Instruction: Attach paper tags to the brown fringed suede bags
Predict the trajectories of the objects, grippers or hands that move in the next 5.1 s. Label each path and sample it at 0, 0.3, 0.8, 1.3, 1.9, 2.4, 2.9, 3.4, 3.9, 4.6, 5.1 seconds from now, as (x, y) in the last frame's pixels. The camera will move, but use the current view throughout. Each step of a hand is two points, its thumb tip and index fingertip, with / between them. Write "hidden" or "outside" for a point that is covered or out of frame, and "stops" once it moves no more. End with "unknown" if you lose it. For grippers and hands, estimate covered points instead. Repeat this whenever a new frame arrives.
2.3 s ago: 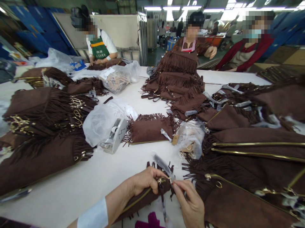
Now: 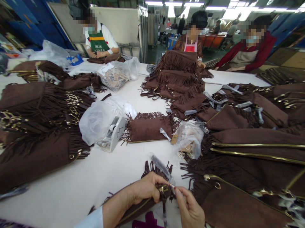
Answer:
brown fringed suede bag: (139, 201) (139, 201) (137, 200) (135, 199) (133, 205) (135, 208) (134, 208) (136, 206) stops
brown paper tag with string: (170, 170) (170, 169) (170, 169) (170, 169) hidden hidden hidden hidden hidden hidden (183, 223)
left hand: (160, 204)/(174, 194) (161, 204)/(174, 195) (159, 208)/(172, 201) (165, 207)/(170, 208) (166, 223)/(172, 210) (169, 206)/(171, 210) (166, 204)/(168, 208) (160, 192)/(161, 197) (167, 200)/(166, 197) (169, 200)/(169, 202) (167, 195)/(167, 196)
right hand: (177, 192)/(176, 190) (175, 193)/(174, 191) (174, 194)/(173, 193) (176, 197)/(174, 196) (174, 204)/(171, 205) (175, 207)/(172, 208) (175, 206)/(172, 209) (176, 207)/(172, 201) (172, 197)/(171, 204) (177, 196)/(174, 200) (178, 223)/(177, 224)

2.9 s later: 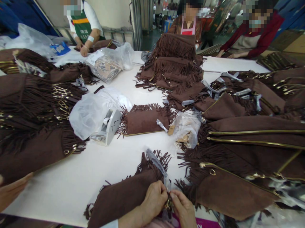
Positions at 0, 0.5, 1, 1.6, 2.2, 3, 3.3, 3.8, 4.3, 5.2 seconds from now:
brown paper tag with string: hidden hidden hidden hidden (180, 206) (170, 194) (170, 192) (170, 192) (171, 195) (153, 186)
left hand: (164, 191)/(165, 195) (157, 181)/(158, 185) (163, 188)/(163, 185) (166, 188)/(166, 189) (163, 184)/(164, 184) (172, 225)/(182, 222) (171, 206)/(176, 203) (171, 203)/(172, 201) (169, 201)/(170, 191) (139, 186)/(143, 174)
right hand: (171, 192)/(169, 195) (173, 193)/(169, 188) (168, 185)/(168, 191) (174, 183)/(171, 187) (175, 207)/(173, 208) (171, 197)/(170, 204) (173, 193)/(169, 202) (172, 193)/(166, 194) (171, 197)/(169, 197) (172, 201)/(169, 185)

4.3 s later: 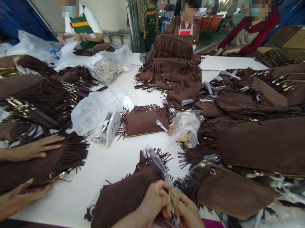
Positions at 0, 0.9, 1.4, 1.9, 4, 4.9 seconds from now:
brown fringed suede bag: (131, 197) (131, 197) (130, 172) (129, 148) (141, 122) (141, 122)
brown paper tag with string: (173, 196) (155, 187) (159, 124) stops
brown fringed suede bag: (259, 145) (259, 145) (259, 145) (259, 145) (264, 132) (117, 185)
left hand: (171, 202)/(171, 192) (140, 187)/(144, 175) unknown
right hand: (173, 198)/(170, 198) (174, 202)/(170, 186) unknown

